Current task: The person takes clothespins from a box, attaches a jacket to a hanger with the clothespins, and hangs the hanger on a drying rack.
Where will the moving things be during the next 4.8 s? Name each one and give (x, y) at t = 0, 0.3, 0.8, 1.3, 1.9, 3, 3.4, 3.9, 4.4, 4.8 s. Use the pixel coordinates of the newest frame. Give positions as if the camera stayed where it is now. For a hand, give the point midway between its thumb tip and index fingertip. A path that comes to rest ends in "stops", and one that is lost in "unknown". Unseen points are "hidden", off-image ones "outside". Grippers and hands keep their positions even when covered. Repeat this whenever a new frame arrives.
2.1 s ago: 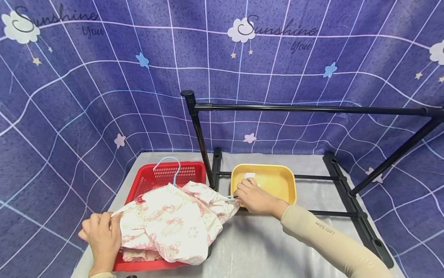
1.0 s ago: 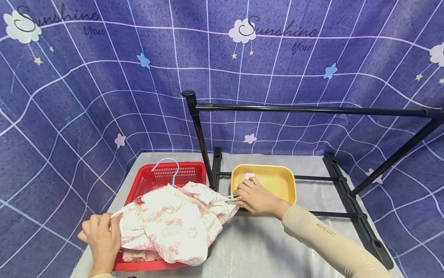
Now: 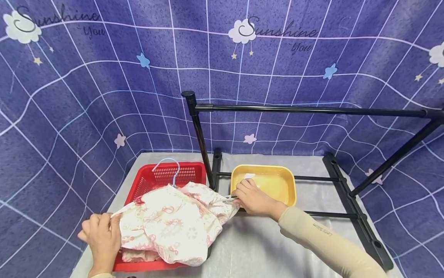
right hand: (228, 198) (225, 197) (224, 196) (224, 198) (228, 197) (231, 205) stops

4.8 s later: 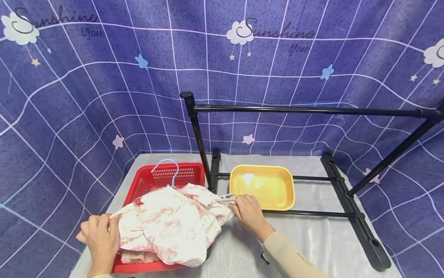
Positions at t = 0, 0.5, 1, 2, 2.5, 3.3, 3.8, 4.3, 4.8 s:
white and pink patterned jacket: (172, 224) (172, 224) (172, 223) (172, 220) (173, 219) (178, 217) (180, 215) (183, 214) (184, 212)
light blue hanger: (173, 184) (173, 183) (175, 182) (180, 177) (184, 175) (194, 173) (200, 174) (203, 174) (207, 174)
white clothespin: (227, 198) (227, 198) (229, 201) (230, 206) (232, 209) (236, 216) (238, 221) (239, 223) (240, 225)
red clothespin: (138, 202) (138, 201) (139, 197) (145, 186) (148, 180) (160, 171) (166, 168) (170, 166) (175, 164)
left hand: (109, 217) (109, 216) (110, 211) (115, 202) (118, 194) (130, 177) (137, 170) (141, 167) (147, 164)
right hand: (229, 206) (229, 205) (230, 208) (231, 216) (233, 218) (234, 227) (234, 231) stops

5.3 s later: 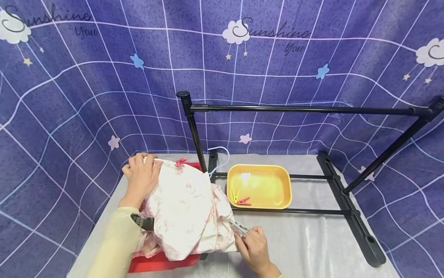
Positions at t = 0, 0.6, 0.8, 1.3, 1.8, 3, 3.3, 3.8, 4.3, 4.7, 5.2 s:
white and pink patterned jacket: (186, 211) (188, 210) (188, 210) (187, 208) (191, 205) stops
light blue hanger: (210, 174) (211, 171) (211, 171) (214, 170) (219, 169) stops
white clothespin: (239, 229) (242, 223) (242, 222) (243, 222) (245, 221) stops
red clothespin: (181, 162) (183, 162) (182, 162) (186, 160) (193, 158) stops
left hand: (153, 159) (159, 162) (157, 164) (147, 173) (153, 192) (161, 221) (163, 224) (163, 231) (162, 234) (163, 231) (162, 226)
right hand: (234, 239) (239, 235) (239, 234) (239, 235) (241, 234) stops

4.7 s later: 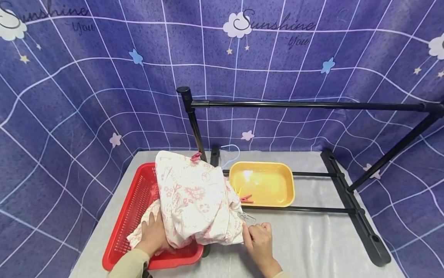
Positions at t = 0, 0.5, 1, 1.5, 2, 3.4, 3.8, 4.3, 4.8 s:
white and pink patterned jacket: (196, 202) (195, 202) (195, 203) (195, 203) (196, 203) (205, 202) (210, 200) (216, 198) (223, 196)
light blue hanger: (223, 167) (222, 167) (223, 166) (223, 166) (225, 166) (240, 164) (247, 163) (252, 161) (260, 159)
white clothespin: (246, 217) (246, 217) (247, 217) (248, 216) (251, 217) (263, 219) (269, 216) (276, 215) (284, 213)
red clothespin: (196, 157) (196, 157) (196, 157) (196, 157) (198, 157) (213, 153) (218, 151) (224, 148) (232, 146)
left hand: (164, 230) (164, 224) (162, 224) (158, 224) (158, 226) (161, 224) (167, 223) (175, 219) (179, 219)
right hand: (243, 232) (243, 232) (244, 231) (245, 231) (247, 232) (260, 235) (266, 233) (273, 231) (280, 230)

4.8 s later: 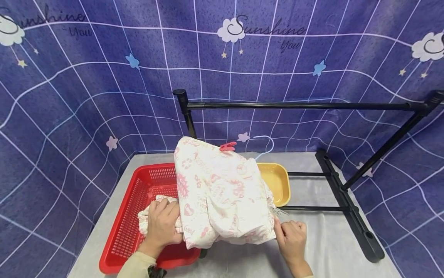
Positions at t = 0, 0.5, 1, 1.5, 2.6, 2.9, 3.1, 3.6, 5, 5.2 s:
white and pink patterned jacket: (219, 195) (224, 196) (228, 194) (237, 191) (249, 192) (252, 193) (255, 193) (259, 196) (265, 205) (266, 205)
light blue hanger: (255, 159) (260, 158) (265, 156) (274, 155) (285, 155) (289, 154) (289, 154) (290, 155) (279, 159) (278, 160)
white clothespin: (279, 212) (284, 213) (289, 212) (297, 214) (311, 215) (315, 215) (317, 215) (321, 218) stops
red clothespin: (228, 147) (233, 146) (237, 144) (247, 141) (256, 142) (257, 142) (258, 143) (257, 146) (250, 157) (250, 158)
left hand: (177, 219) (182, 219) (185, 217) (191, 212) (206, 208) (211, 208) (214, 207) (218, 208) (228, 218) (230, 219)
right hand: (275, 228) (280, 228) (284, 227) (292, 228) (305, 231) (310, 231) (312, 232) (317, 235) (326, 241) (326, 241)

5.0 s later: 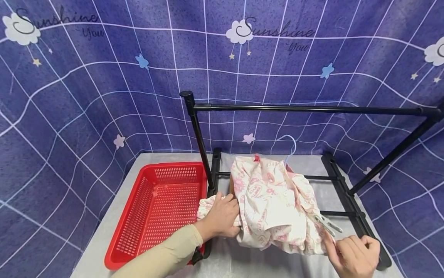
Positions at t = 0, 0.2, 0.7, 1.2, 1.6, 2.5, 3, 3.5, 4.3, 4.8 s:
light blue hanger: (286, 161) (284, 162) (280, 164) (279, 165) (277, 165) (277, 162) (276, 162) stops
white clothespin: (327, 225) (328, 224) (325, 224) (322, 222) (320, 222) (320, 217) stops
left hand: (233, 219) (235, 220) (235, 224) (235, 227) (231, 229) (229, 227) (227, 223) (221, 213) (208, 183) (202, 167)
right hand: (332, 245) (332, 245) (330, 244) (329, 243) (328, 243) (326, 237) unknown

